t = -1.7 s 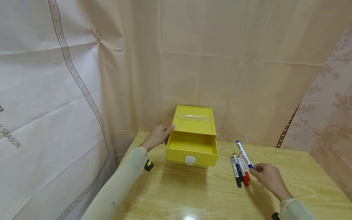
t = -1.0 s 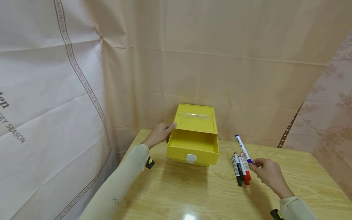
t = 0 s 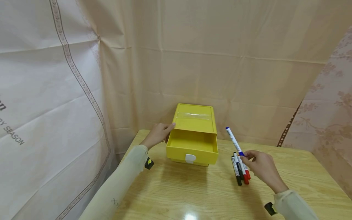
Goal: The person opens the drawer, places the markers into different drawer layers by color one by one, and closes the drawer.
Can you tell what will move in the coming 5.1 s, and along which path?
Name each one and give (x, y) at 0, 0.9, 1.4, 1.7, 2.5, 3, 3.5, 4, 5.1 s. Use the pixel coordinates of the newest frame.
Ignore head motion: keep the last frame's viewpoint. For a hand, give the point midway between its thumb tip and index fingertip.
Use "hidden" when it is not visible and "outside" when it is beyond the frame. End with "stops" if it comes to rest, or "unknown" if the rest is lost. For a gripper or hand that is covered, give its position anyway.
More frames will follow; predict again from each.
white marker with blue cap: (235, 142) (226, 138) (221, 134) (219, 133) (209, 132) (204, 135) (202, 137) (199, 141) (197, 145)
right hand: (241, 158) (233, 153) (230, 150) (227, 149) (220, 147) (216, 149) stops

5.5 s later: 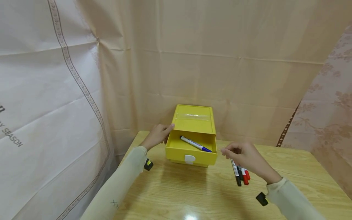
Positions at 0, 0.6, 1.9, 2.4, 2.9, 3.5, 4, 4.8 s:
yellow drawer with white tab handle: (191, 152) (191, 152) (191, 152) (192, 152) (191, 151) (192, 145) (192, 143) (193, 140)
right hand: (222, 155) (214, 170) (198, 162) (192, 161) (191, 158) (191, 152) (192, 149) (192, 144)

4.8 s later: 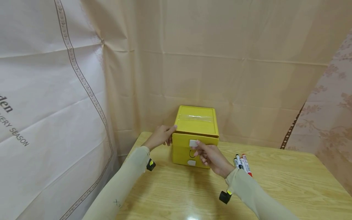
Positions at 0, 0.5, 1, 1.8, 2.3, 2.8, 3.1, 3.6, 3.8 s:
right hand: (195, 145) (195, 143) (195, 142) (197, 150) (196, 157) (194, 157) (194, 156) (193, 162) (193, 164)

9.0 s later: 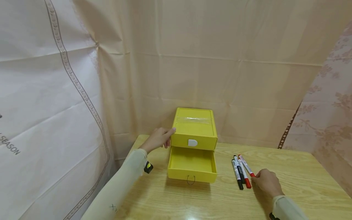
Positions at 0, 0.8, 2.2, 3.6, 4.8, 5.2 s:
white marker with red cap: (247, 166) (251, 164) (247, 159) (241, 155) (234, 154) (231, 154)
right hand: (254, 180) (257, 179) (253, 173) (247, 169) (241, 167) (239, 168)

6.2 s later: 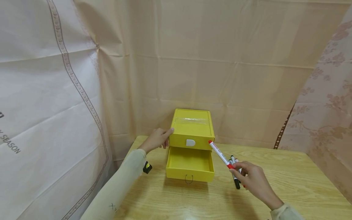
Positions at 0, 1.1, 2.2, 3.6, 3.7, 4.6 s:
white marker with red cap: (222, 155) (206, 158) (195, 163) (191, 163) (191, 163) hidden
right hand: (230, 170) (217, 170) (209, 171) (214, 167) (216, 167) (237, 172)

